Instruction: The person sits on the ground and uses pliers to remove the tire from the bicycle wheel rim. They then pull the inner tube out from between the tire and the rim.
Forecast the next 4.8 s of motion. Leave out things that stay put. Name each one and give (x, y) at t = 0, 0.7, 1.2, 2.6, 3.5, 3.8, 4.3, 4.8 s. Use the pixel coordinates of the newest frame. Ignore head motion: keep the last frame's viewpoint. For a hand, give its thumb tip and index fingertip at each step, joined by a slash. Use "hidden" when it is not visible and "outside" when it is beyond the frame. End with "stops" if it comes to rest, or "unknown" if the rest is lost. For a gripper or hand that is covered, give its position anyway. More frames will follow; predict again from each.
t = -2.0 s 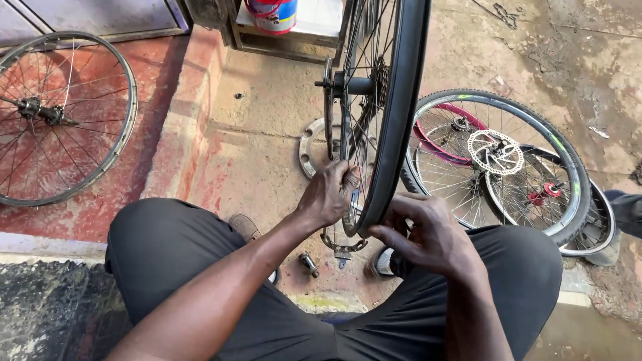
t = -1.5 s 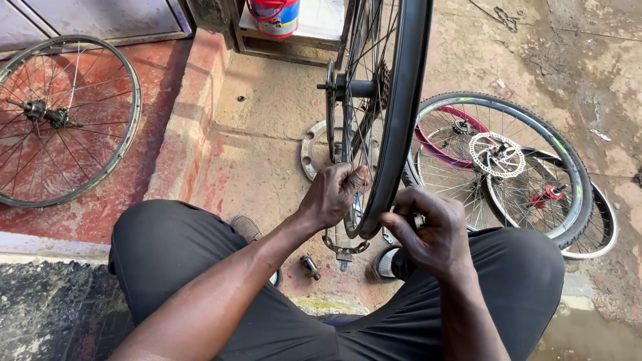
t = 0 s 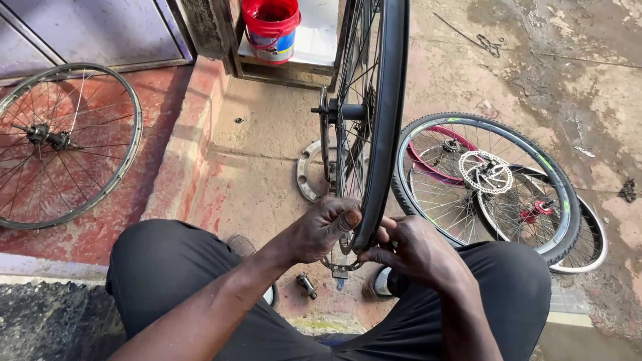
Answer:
metal wheel truing stand: (329, 172) (329, 172) (329, 172) (329, 175) (326, 177) (326, 172) (360, 180) (330, 171)
left hand: (365, 210)/(387, 238) (358, 209)/(386, 221) (359, 207)/(394, 216) (317, 90)/(334, 104) (331, 76)/(338, 94) (320, 87)/(320, 107) (335, 137)/(312, 139) (359, 195)/(355, 212)
right hand: (360, 257)/(398, 249) (359, 250)/(395, 248) (358, 252)/(393, 247) (356, 264)/(386, 257) (346, 246)/(359, 248) (337, 249)/(361, 250) (358, 248)/(368, 243) (372, 222)/(370, 210)

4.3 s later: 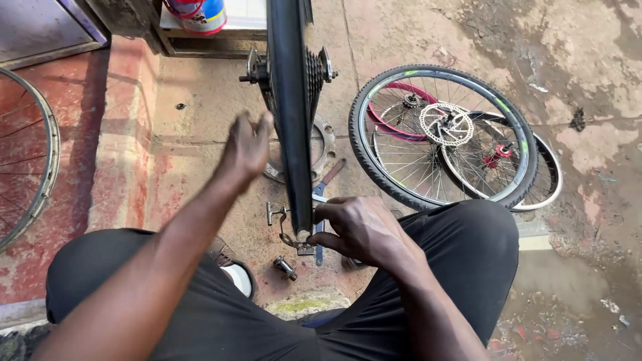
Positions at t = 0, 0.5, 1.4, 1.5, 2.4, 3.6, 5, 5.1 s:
black-rimmed bicycle wheel: (291, 80) (291, 87) (291, 81) (293, 81) (292, 84) (350, 165) stops
metal wheel truing stand: (313, 155) (292, 147) stops
left hand: (268, 114)/(248, 119) (305, 178)/(306, 196) (317, 188)/(316, 193) (319, 186)/(314, 193) (291, 165)/(314, 179) (254, 188)/(267, 194) (503, 310)/(509, 310) (502, 313)/(508, 314)
right hand: (312, 236)/(323, 227) (322, 205)/(318, 192) (325, 182)/(324, 171) (326, 179)/(328, 170) (322, 202)/(317, 192) (327, 191)/(322, 177) (393, 273)/(413, 263) (382, 278)/(407, 264)

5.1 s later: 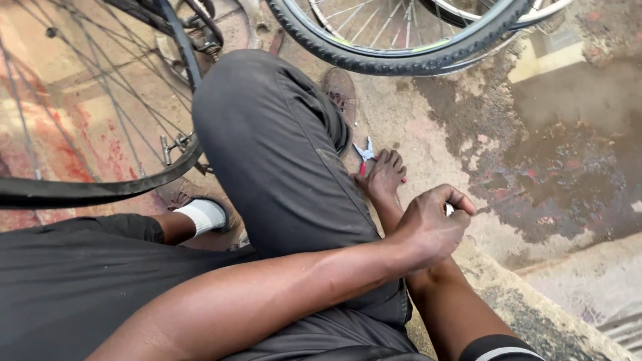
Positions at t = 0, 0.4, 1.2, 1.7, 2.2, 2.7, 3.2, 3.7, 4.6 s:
black-rimmed bicycle wheel: (90, 90) (90, 90) (90, 90) outside outside outside outside outside outside
red-handled pliers: (365, 159) (374, 155) (138, 22) (182, 102) (163, 102) (179, 108) (190, 126) (208, 163) (293, 118)
small silver spoke wrench: (448, 210) (446, 187) (153, 265) hidden hidden hidden hidden hidden hidden
left hand: (459, 220)/(469, 218) (465, 192)/(476, 194) (175, 296)/(175, 294) (94, 101)/(128, 122) outside/(55, 129) (141, 121)/(155, 133) (176, 117)/(189, 118) (137, 143)/(160, 161) (38, 70)/(86, 84)
right hand: (355, 175)/(383, 153) (374, 160)/(383, 157) (125, 24)/(119, 7) (170, 123)/(173, 108) (144, 130)/(156, 113) (158, 115)/(168, 110) (164, 125)/(179, 129) (198, 181)/(193, 157) (276, 120)/(278, 127)

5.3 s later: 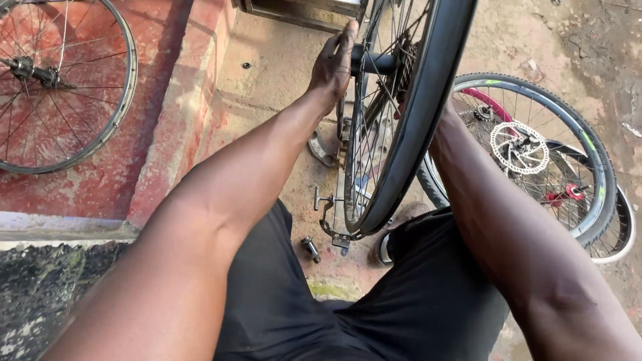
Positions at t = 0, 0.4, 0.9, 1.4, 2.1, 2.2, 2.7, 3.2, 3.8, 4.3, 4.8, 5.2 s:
black-rimmed bicycle wheel: (399, 72) (388, 60) (389, 39) (405, 27) (395, 29) (394, 32) (387, 41) (390, 37) stops
metal wheel truing stand: (342, 140) (342, 128) (343, 113) (345, 100) (333, 114) stops
red-handled pliers: (427, 108) (437, 16) (445, 19) (409, 46) (507, 71) (492, 119) (391, 239) (366, 241) (365, 236) (362, 234) stops
left hand: (348, 27)/(346, 29) (330, 24)/(342, 47) outside/(350, 28) outside/(359, 10) (350, 111)/(348, 132) (355, 125)/(358, 145) (369, 123)/(374, 142) (368, 132)/(364, 156) (351, 144)/(351, 158) (361, 145)/(361, 160) (365, 144)/(360, 160) (356, 150)/(355, 161)
right hand: (424, 48)/(416, 66) (408, 20)/(397, 30) (423, 13)/(428, 24) (416, 26)/(421, 33) (508, 49)/(502, 57) (499, 99)/(483, 104) (392, 224)/(381, 224) (361, 232)/(353, 228) (368, 232)/(357, 222) (356, 235)/(349, 224) stops

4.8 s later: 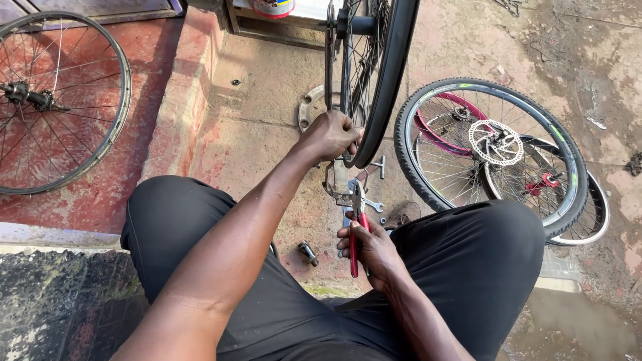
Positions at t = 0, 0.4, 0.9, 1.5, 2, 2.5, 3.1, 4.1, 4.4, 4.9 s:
black-rimmed bicycle wheel: (376, 38) (378, 38) (378, 38) (380, 36) (378, 35) (379, 31) (383, 29) (392, 27) (388, 29) (385, 31)
red-handled pliers: (358, 221) (358, 222) (357, 222) (335, 225) (344, 211) (354, 206) (362, 206) (384, 199) (374, 198) (369, 204)
left hand: (358, 135)/(355, 151) (350, 144)/(349, 155) (352, 143)/(349, 158) (365, 98)/(368, 121) (370, 90)/(365, 94) (377, 107)/(395, 139) (364, 109)/(387, 154) (366, 112)/(374, 129) (356, 115)/(372, 130) (353, 107)/(383, 142)
right hand: (351, 222)/(345, 214) (351, 222)/(346, 214) (350, 222)/(345, 215) (337, 235)/(322, 236) (344, 232)/(329, 218) (360, 222)/(335, 208) (373, 202)/(337, 200) (390, 202)/(354, 206) (381, 205)/(339, 199) (377, 213)/(339, 202)

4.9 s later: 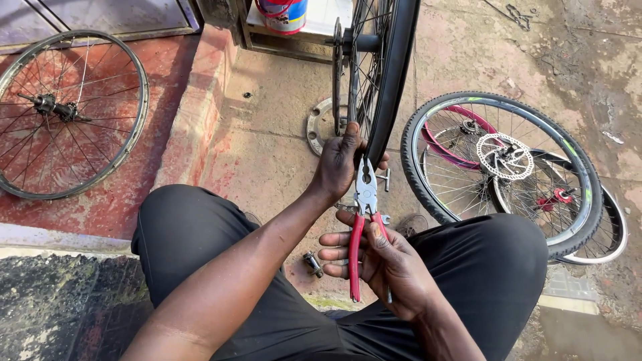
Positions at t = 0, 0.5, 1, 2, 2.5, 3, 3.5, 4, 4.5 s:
red-handled pliers: (365, 219) (369, 220) (384, 233) (386, 218) (383, 220) (385, 221) (371, 221) (364, 216) (386, 218)
left hand: (352, 124)/(382, 158) (359, 125)/(377, 169) (367, 141)/(353, 165) (352, 124)/(367, 146) (369, 122)/(352, 156) (369, 121)/(349, 154) (368, 126)/(350, 157) (363, 127)/(349, 158) (356, 123)/(347, 158)
right hand: (373, 228)/(337, 216) (374, 221)/(336, 221) (387, 246)/(360, 228) (396, 227)/(357, 215) (391, 222)/(354, 217) (393, 224)/(355, 217) (366, 216)/(348, 228) (359, 210)/(335, 229) (402, 232)/(364, 221)

